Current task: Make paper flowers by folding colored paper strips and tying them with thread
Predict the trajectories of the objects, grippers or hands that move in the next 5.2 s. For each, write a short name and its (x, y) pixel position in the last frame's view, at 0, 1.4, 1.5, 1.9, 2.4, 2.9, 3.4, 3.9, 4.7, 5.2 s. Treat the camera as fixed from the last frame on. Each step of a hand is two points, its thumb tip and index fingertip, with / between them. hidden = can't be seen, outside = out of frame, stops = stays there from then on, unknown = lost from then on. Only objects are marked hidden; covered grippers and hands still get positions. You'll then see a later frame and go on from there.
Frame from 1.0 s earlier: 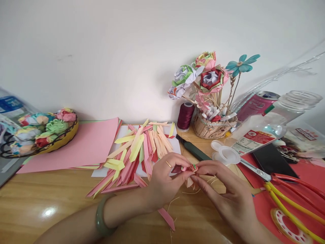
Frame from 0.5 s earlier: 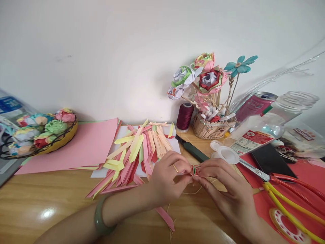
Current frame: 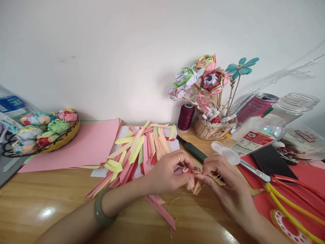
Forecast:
peach and pink folded paper flower tied with thread: (194, 179) (196, 181) (196, 181) (196, 182) (194, 184) (193, 187) (191, 187) (190, 175) stops
left hand: (192, 175)/(193, 173) (192, 176)/(191, 175) (192, 177)/(191, 176) (193, 175)/(190, 167) (192, 175)/(191, 168) (189, 176)/(192, 175) (190, 171)/(195, 172) (192, 163)/(189, 163) (189, 162)/(187, 164) (189, 162)/(185, 165)
right hand: (199, 174)/(205, 180) (197, 176)/(199, 177) (197, 177)/(199, 178) (198, 173)/(200, 177) (195, 175)/(199, 176) (196, 178)/(199, 182) (199, 179)/(198, 179) (203, 175)/(199, 173) (200, 178)/(197, 175) (201, 180)/(198, 177)

